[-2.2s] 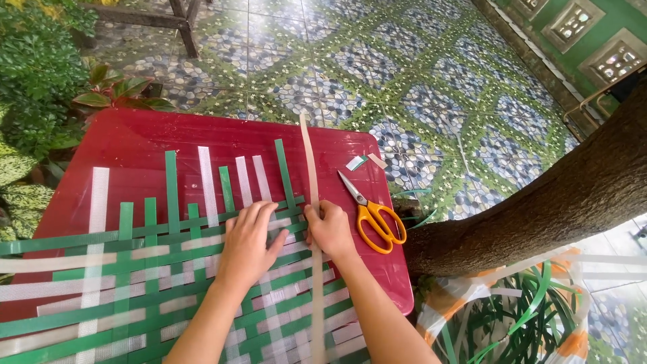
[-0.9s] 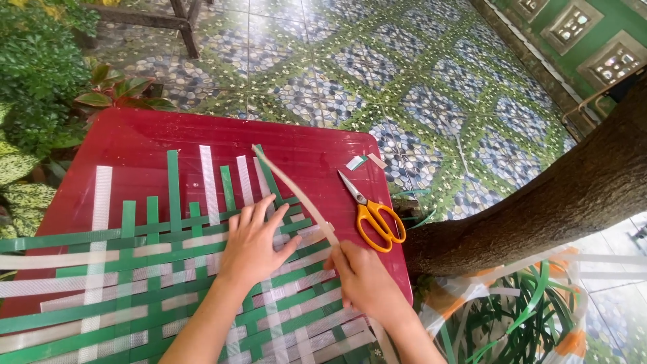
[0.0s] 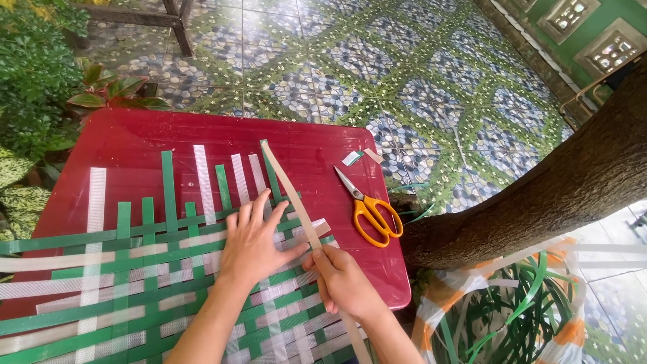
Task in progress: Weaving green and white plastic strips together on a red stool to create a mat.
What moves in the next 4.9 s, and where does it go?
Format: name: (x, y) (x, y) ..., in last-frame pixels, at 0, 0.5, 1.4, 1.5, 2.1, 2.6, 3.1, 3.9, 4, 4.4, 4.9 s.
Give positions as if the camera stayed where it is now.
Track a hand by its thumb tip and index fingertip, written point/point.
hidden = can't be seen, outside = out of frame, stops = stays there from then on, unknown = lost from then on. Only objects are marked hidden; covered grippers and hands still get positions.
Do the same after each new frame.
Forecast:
beige plastic strip: (320, 255) (321, 214) (313, 239) (314, 239) (330, 232) (323, 225) (321, 220) (327, 229) (327, 229) (325, 228) (330, 230)
dark green plastic strip: (149, 230) (149, 230) (149, 230) (149, 230) (149, 230) (146, 230) (152, 225) (161, 222) stops
left hand: (311, 246)/(286, 201) (308, 240)/(287, 207) (291, 231)/(284, 208) stops
right hand: (317, 251)/(306, 273) (317, 206)/(305, 226) (300, 207)/(298, 201) (300, 206)/(301, 202) (316, 199)/(309, 202) (299, 195)/(299, 200) (300, 195)/(300, 200) (295, 208)/(300, 210) (295, 209)/(298, 210) (297, 208)/(297, 213) (306, 189)/(308, 198)

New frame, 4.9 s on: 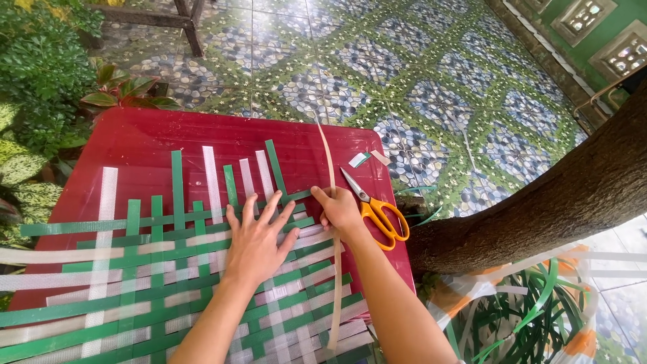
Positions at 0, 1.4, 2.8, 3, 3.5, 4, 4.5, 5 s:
beige plastic strip: (337, 231) (332, 223) (332, 225) (331, 226) (333, 230) (345, 230) (355, 227) (351, 240)
left hand: (296, 231)/(293, 207) (297, 228)/(248, 197) (227, 227)/(187, 224) (232, 226)/(211, 208) (294, 233)/(292, 211) (294, 231)/(291, 211) (308, 240)/(291, 210) (307, 240)/(292, 210)
right hand: (313, 190)/(315, 198) (312, 192)/(309, 198) (313, 197)/(313, 206) (309, 195)/(312, 207) (324, 191)/(324, 192) (330, 193)/(334, 186) (334, 196)/(328, 194) (311, 205)/(307, 207)

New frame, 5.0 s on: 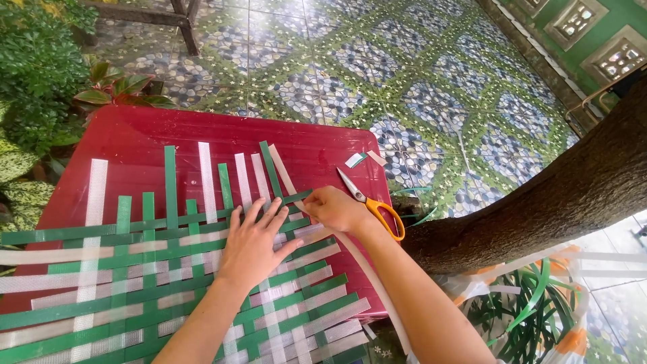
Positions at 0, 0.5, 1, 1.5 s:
beige plastic strip: (346, 241) (338, 240) (334, 225) (334, 224)
left hand: (302, 241)/(286, 210) (297, 237)/(286, 221) (288, 223)/(284, 220) (289, 225)/(286, 213)
right hand: (306, 206)/(302, 208) (313, 221)/(307, 212) (313, 212)/(305, 206) (310, 207)/(304, 204)

